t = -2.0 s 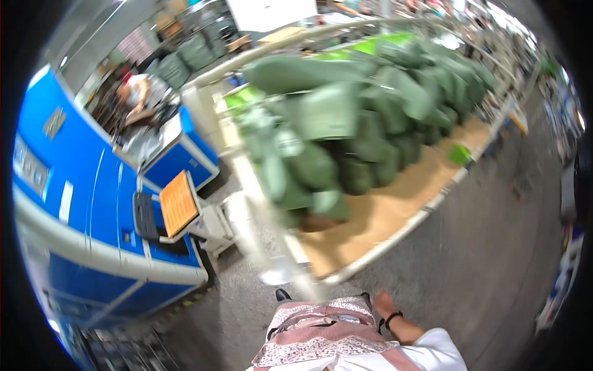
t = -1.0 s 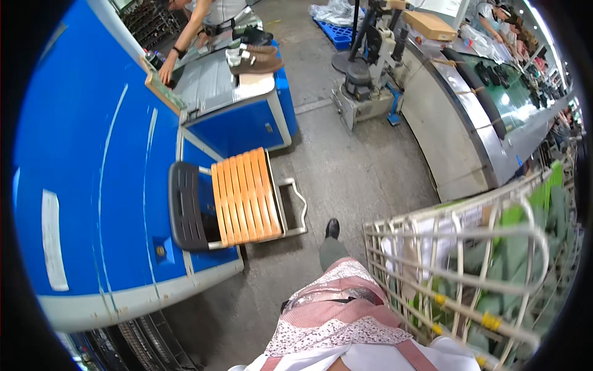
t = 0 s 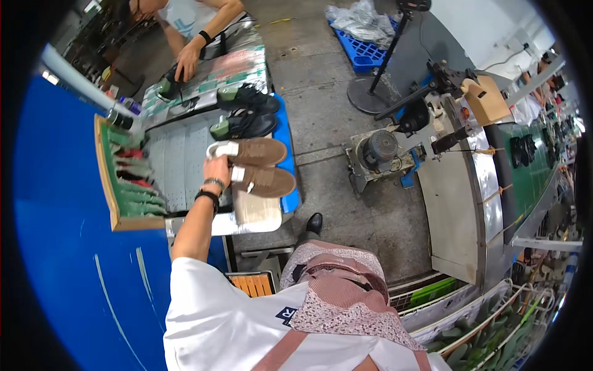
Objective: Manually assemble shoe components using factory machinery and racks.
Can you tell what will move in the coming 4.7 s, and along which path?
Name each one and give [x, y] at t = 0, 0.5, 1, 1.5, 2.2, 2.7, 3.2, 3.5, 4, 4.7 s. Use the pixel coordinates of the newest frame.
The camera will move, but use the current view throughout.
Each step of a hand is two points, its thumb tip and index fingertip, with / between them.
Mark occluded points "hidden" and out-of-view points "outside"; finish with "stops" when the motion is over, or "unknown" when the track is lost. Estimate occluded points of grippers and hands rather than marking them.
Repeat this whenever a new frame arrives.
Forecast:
pair of brown sneakers: [254, 166] [393, 189] [489, 184] [511, 159] [514, 151] stops
black sneaker: [246, 125] [246, 125] [246, 125] [246, 125] [246, 125] [246, 125] [238, 126] [236, 122] [245, 137] [488, 168]
black sneaker: [248, 98] [248, 98] [248, 98] [248, 98] [248, 98] [248, 98] [243, 101] [248, 102] [444, 196] [484, 198]
green shoe last: [221, 129] [221, 129] [221, 129] [221, 129] [221, 129] [221, 129] [217, 128] [228, 113] [235, 134] [484, 146]
green shoe last: [228, 93] [228, 93] [228, 93] [228, 93] [228, 93] [228, 93] [226, 96] [236, 93] [451, 175] [502, 182]
left hand: [228, 168]/[226, 162] [378, 180]/[379, 171] [498, 171]/[498, 167] [521, 151]/[524, 146] [448, 195]/[441, 191] [337, 178]/[320, 176] [245, 122]/[223, 139] [253, 137]/[227, 133] [243, 150]/[233, 154] [468, 162]/[467, 168]
right hand: [377, 308]/[374, 312] [425, 226]/[426, 222] [471, 248]/[469, 247] [446, 271]/[445, 270] [466, 235]/[462, 234] [421, 180]/[417, 176] [273, 112]/[269, 92] [257, 112]/[261, 98] [444, 197]/[447, 199] [486, 166]/[480, 156]

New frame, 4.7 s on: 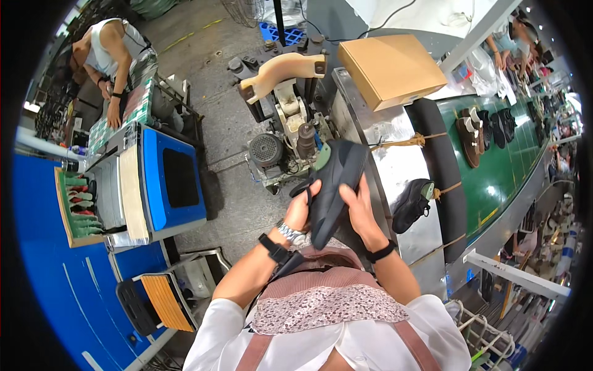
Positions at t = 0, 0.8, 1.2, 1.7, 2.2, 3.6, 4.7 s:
black sneaker: [335, 190] [336, 152] [339, 146] [318, 171] [268, 233] [403, 157] [403, 157]
black sneaker: [411, 205] [411, 205] [411, 205] [411, 205] [411, 205] [367, 176] [337, 149]
green shoe last: [322, 156] hidden hidden hidden [324, 162] [437, 235] hidden
green shoe last: [427, 190] [427, 190] [427, 190] [427, 190] [427, 190] [347, 146] hidden
left hand: [313, 178]/[327, 182] [324, 173]/[334, 178] [315, 138]/[339, 141] [293, 163]/[314, 164] [256, 225]/[254, 213] [341, 162]/[361, 168] [315, 143]/[346, 145]
right hand: [344, 183]/[351, 162] [324, 141]/[341, 119] [323, 140]/[344, 118] [315, 178]/[337, 153] [322, 132]/[291, 141] [373, 172]/[377, 148] [318, 145]/[336, 121]

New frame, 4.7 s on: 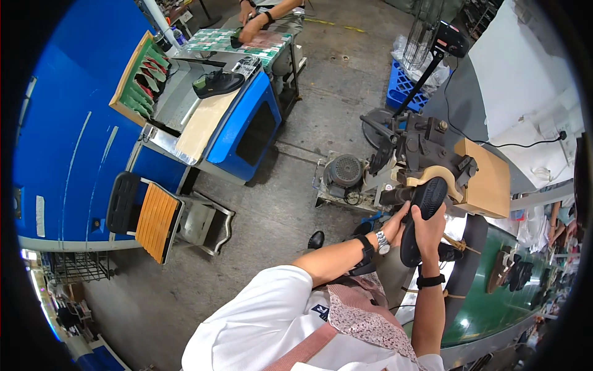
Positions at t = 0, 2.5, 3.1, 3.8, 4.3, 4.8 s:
black sneaker: [448, 251] [494, 271] [490, 281] [490, 281] [490, 281] hidden
black sneaker: [422, 218] [485, 272] [483, 276] [483, 276] [483, 276] hidden
green shoe last: hidden [417, 331] [382, 346] [196, 332] [153, 336] [138, 339]
green shoe last: hidden [417, 312] [396, 321] [212, 338] [163, 339] [146, 344]
left hand: [407, 201]/[423, 218] [487, 278]/[488, 272] [394, 319]/[385, 312] [215, 326]/[216, 321] [167, 327]/[168, 324] [149, 339]/[153, 336]
right hand: [416, 207]/[436, 199] [395, 318]/[399, 319] [388, 321]/[377, 311] [212, 312]/[214, 305] [158, 318]/[167, 315] [142, 329]/[150, 327]

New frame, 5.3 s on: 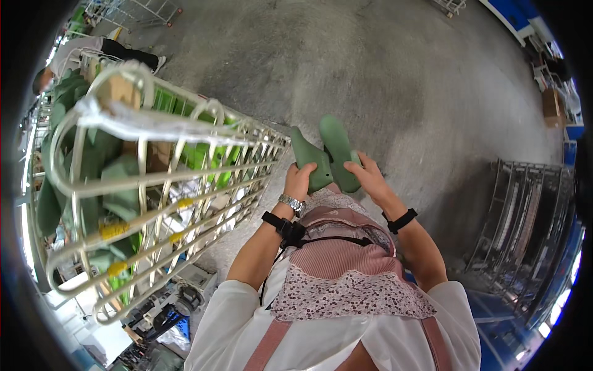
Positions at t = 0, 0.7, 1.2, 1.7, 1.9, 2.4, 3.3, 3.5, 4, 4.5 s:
green shoe last: [340, 153] [255, 86] [211, 115] hidden hidden hidden hidden hidden hidden hidden
green shoe last: [310, 160] [258, 106] [231, 116] hidden hidden hidden hidden hidden hidden hidden
left hand: [314, 161]/[314, 168] [264, 110]/[266, 119] [234, 120]/[234, 134] [261, 100]/[252, 106] [303, 134]/[302, 142] [272, 140]/[267, 154] [318, 217]/[318, 222] [291, 247]/[292, 249] [270, 305]/[272, 306] [229, 365]/[230, 369]
right hand: [347, 164]/[347, 153] [261, 86]/[262, 84] [219, 110]/[218, 111] [222, 121]/[216, 125] [240, 121]/[238, 122] [228, 73]/[227, 75] [281, 185]/[280, 187] [269, 210]/[269, 209] [223, 286]/[225, 284] [205, 348]/[205, 346]

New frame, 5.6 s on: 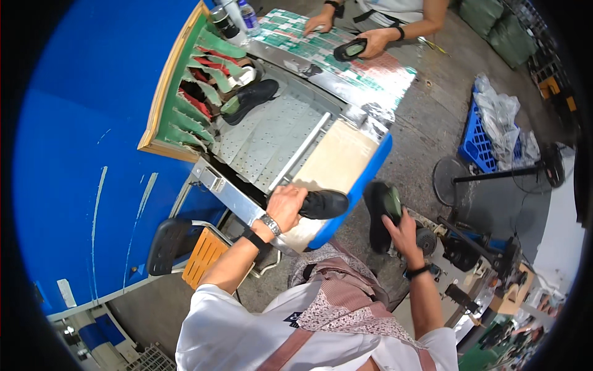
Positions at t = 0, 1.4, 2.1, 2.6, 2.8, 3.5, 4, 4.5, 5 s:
black sneaker: [317, 204] [472, 328] [472, 331] [469, 330] [464, 336] [424, 338] [469, 330] [471, 345] [471, 345]
black sneaker: [381, 215] [449, 357] [449, 357] [449, 357] [449, 357] [449, 357] [449, 357] [456, 358] [472, 322]
green shoe last: hidden hidden hidden hidden hidden [469, 358] outside outside outside
green shoe last: [394, 201] [456, 352] [456, 352] [456, 352] [456, 352] [456, 352] [456, 352] hidden hidden
left hand: [299, 212]/[305, 194] [454, 334]/[475, 323] [448, 342]/[464, 326] [466, 317]/[466, 317] [463, 327]/[460, 324] [417, 336]/[416, 315] [448, 329]/[461, 324] [457, 348]/[454, 340] [468, 313]/[471, 314]
right hand: [385, 219]/[398, 212] [476, 324]/[494, 314] [472, 327]/[495, 315] [469, 332]/[493, 330] [462, 338]/[485, 336] [468, 356]/[466, 341] [425, 367]/outside [464, 363]/[463, 350] [476, 318]/[490, 313]

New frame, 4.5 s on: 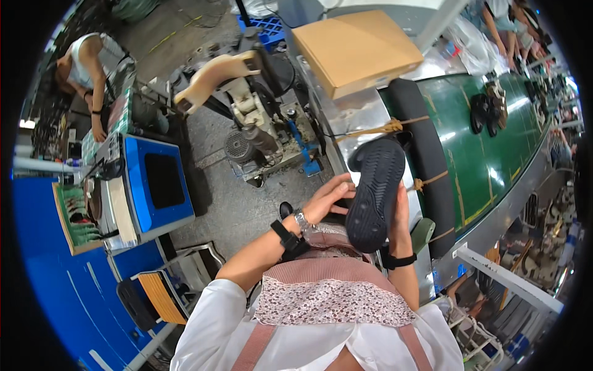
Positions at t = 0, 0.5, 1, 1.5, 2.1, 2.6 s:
black sneaker: [375, 193] [265, 144] [280, 148] [279, 150] [250, 243] [370, 180]
green shoe last: hidden hidden hidden hidden [239, 154] [457, 236]
left hand: [345, 183]/[348, 177] [253, 144]/[286, 136] [269, 154]/[306, 152] [263, 144]/[292, 131] [236, 236]/[243, 224] [368, 177]/[367, 158]
right hand: [403, 187]/[389, 172] [248, 137]/[276, 105] [263, 147]/[282, 109] [260, 155]/[288, 115] [237, 150]/[242, 138] [434, 237]/[459, 240]

